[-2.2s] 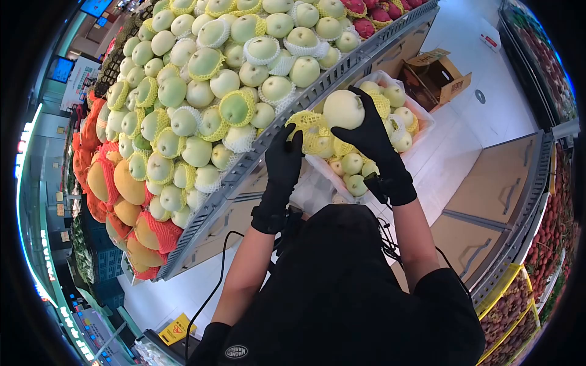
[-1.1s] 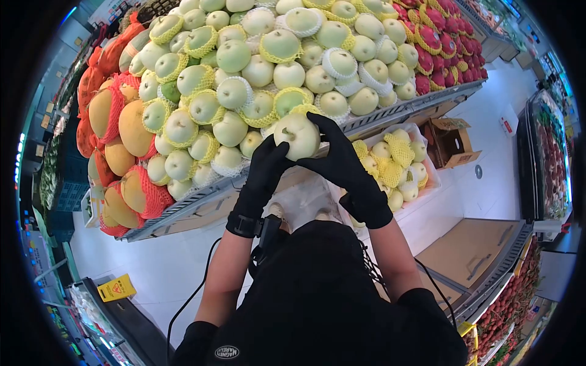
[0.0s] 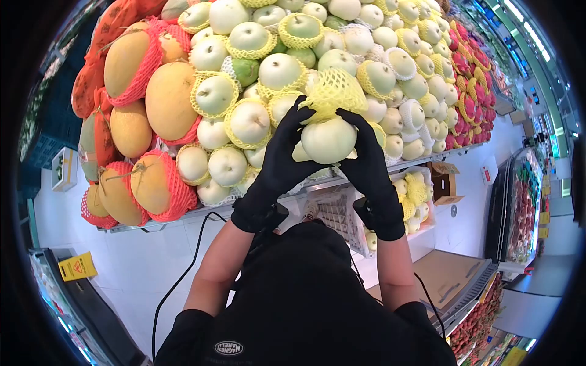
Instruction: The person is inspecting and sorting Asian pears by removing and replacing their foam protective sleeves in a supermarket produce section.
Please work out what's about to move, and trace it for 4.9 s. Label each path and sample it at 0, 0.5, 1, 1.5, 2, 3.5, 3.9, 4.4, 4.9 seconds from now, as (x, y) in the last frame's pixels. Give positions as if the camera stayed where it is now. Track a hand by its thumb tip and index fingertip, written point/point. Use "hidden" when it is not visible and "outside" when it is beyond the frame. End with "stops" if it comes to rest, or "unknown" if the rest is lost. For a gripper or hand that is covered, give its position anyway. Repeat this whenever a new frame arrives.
pale green round fruit: (329, 139) (302, 134) (280, 122) (289, 105) (251, 102) (307, 93) (322, 96) (288, 128) (295, 115)
yellow foam net sleeve: (334, 93) (305, 88) (282, 93) (264, 75) (287, 98) (257, 117) (258, 118) (258, 120) (271, 108)
left hand: (329, 164)/(311, 112) (301, 151)/(287, 108) (276, 138)/(272, 115) (285, 135)/(258, 98) (278, 131)/(245, 97) (244, 127)/(240, 117) (244, 129)/(239, 111) (261, 137)/(260, 100) (267, 142)/(234, 95)
right hand: (330, 155)/(343, 116) (315, 145)/(314, 112) (275, 152)/(290, 92) (278, 132)/(303, 81) (270, 142)/(284, 88) (295, 114)/(302, 95) (296, 122)/(315, 96) (283, 152)/(293, 108) (276, 145)/(320, 91)

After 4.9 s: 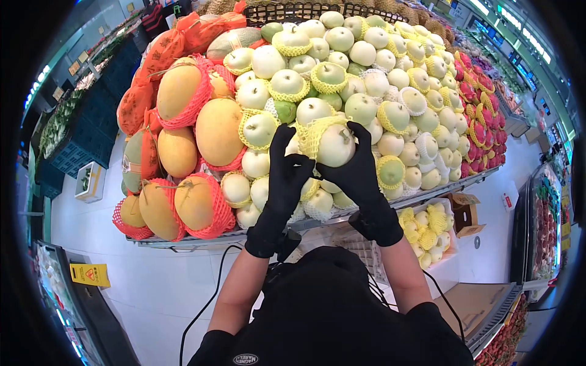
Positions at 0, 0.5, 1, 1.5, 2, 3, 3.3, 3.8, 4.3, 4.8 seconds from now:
pale green round fruit: (331, 144) (324, 154) (302, 152) (295, 153) (296, 156) (295, 161) (315, 154) (347, 142) (320, 154) (344, 139)
yellow foam net sleeve: (314, 137) (313, 142) (302, 152) (295, 152) (290, 157) (288, 162) (310, 154) (348, 142) (312, 154) (336, 139)
left hand: (311, 162)/(287, 126) (313, 162)/(309, 144) (291, 159)/(299, 146) (294, 162)/(294, 146) (305, 166)/(299, 146) (272, 149)/(293, 140) (261, 147)/(296, 143) (267, 147)/(299, 145) (293, 145)/(317, 140) (328, 134)/(337, 130)
right hand: (317, 166)/(349, 126) (315, 178)/(340, 126) (330, 158)/(331, 148) (323, 156)/(325, 157) (299, 188)/(306, 128) (284, 196)/(300, 130) (307, 169)/(318, 130) (364, 138)/(348, 124) (307, 182)/(328, 121) (338, 162)/(352, 111)

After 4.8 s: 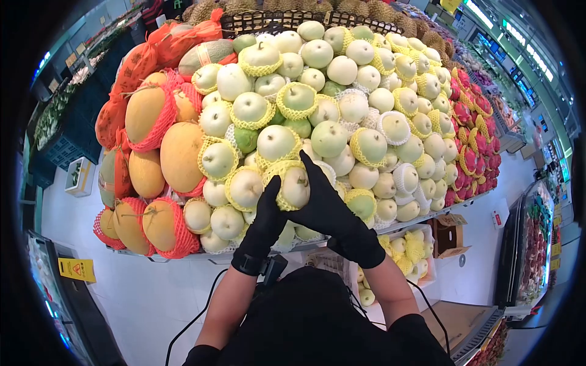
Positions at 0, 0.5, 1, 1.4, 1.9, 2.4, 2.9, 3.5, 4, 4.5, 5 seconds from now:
pale green round fruit: (293, 186) (329, 158) (345, 89) (329, 81) (328, 84) (327, 82) (333, 84) stops
yellow foam net sleeve: (286, 185) (320, 159) (340, 89) (324, 81) (322, 84) (322, 82) (332, 86) stops
left hand: (276, 179)/(291, 171) (297, 157)/(309, 150) (249, 157)/(269, 152) (240, 164)/(257, 158) (246, 161)/(261, 155) (242, 160)/(259, 153) (222, 170)/(227, 186) (231, 179)/(229, 199) (246, 190)/(247, 209) (301, 226)/(295, 242) (338, 241)/(336, 254)
right hand: (279, 215)/(305, 154) (324, 181)/(343, 131) (342, 106)/(354, 72) (329, 97)/(331, 63) (328, 102)/(329, 64) (324, 97)/(330, 65) (349, 88)/(354, 87) (376, 157)/(378, 156) (390, 234)/(392, 233) (375, 286)/(375, 282) (377, 297)/(376, 299)

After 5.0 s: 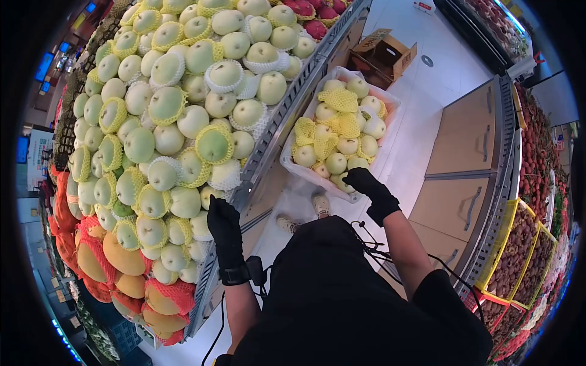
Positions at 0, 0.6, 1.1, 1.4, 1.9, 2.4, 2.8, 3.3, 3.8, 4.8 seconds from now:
yellow foam net sleeve: (340, 100) (340, 100) (340, 100) (342, 98) (322, 123) (288, 150) (280, 158) (275, 165) (280, 172) (269, 169)
left hand: (211, 197)/(220, 209) (228, 189)/(238, 196) (225, 196)/(234, 204) (221, 200)/(230, 207) (256, 184)/(260, 174) (282, 167)/(280, 154) (264, 177)/(260, 165) (261, 175)/(258, 164) (267, 183)/(264, 171) (260, 176)/(254, 165)
right hand: (345, 180)/(348, 181) (375, 151)/(373, 143) (354, 127)/(348, 117) (346, 111)/(346, 106) (337, 124)/(330, 116) (307, 150)/(300, 143) (305, 152)/(293, 144) (295, 158)/(288, 153) (305, 156)/(298, 154) (355, 98)/(359, 78)

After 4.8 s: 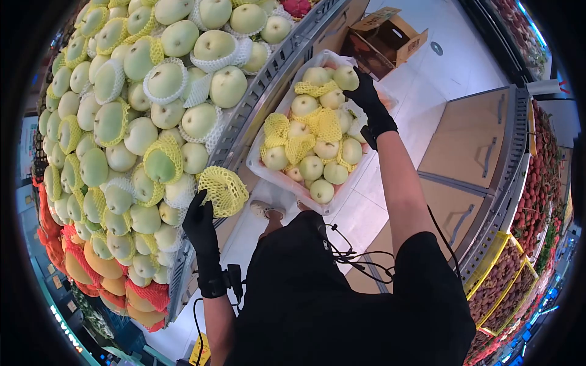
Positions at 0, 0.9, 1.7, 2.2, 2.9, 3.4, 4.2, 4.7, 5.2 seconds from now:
yellow foam net sleeve: (223, 190) (219, 180) (208, 184) (185, 188) (168, 186) (161, 197) (141, 208) (152, 176) (132, 194)
large pale green round fruit: (346, 78) (341, 74) (332, 81) (294, 119) (233, 186) (215, 210) (179, 225) (159, 219) (153, 214)
left hand: (209, 205)/(202, 191) (207, 196)/(202, 184) (195, 200)/(192, 188) (172, 208)/(175, 192) (186, 213)/(165, 190) (196, 232)/(162, 203) (204, 256)/(156, 218) (190, 233)/(168, 215) (159, 235)/(151, 213)
right hand: (342, 93)/(349, 68) (336, 82)/(341, 63) (327, 84)/(339, 63) (298, 126)/(295, 92) (220, 183)/(218, 171) (209, 228)/(193, 202) (180, 253)/(154, 201) (175, 251)/(140, 199) (165, 256)/(132, 194)

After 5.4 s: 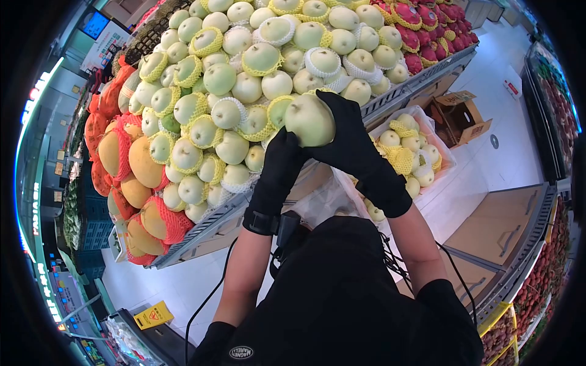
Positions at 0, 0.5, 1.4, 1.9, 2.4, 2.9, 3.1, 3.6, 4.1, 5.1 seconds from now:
yellow foam net sleeve: (308, 96) (280, 92) (311, 97) (291, 109) (278, 121) (248, 139) (234, 142) (206, 137) (189, 127) (202, 105)
large pale green round fruit: (309, 121) (286, 120) (313, 131) (328, 125) (339, 122) (304, 122) (280, 129) (213, 142) (214, 121) (220, 93)
left hand: (294, 133)/(305, 124) (293, 143)/(272, 112) (320, 171)/(299, 119) (320, 159)/(289, 119) (272, 147)/(264, 126) (240, 151)/(233, 140) (225, 150)/(220, 138) (204, 150)/(196, 129) (193, 148)/(183, 121) (202, 126)/(189, 113)
right hand: (310, 145)/(322, 95) (303, 148)/(312, 106) (326, 131)/(327, 96) (344, 128)/(331, 107) (352, 125)/(339, 107) (325, 114)/(303, 108) (295, 120)/(283, 114) (209, 143)/(219, 118) (203, 131)/(222, 96) (213, 110)/(227, 73)

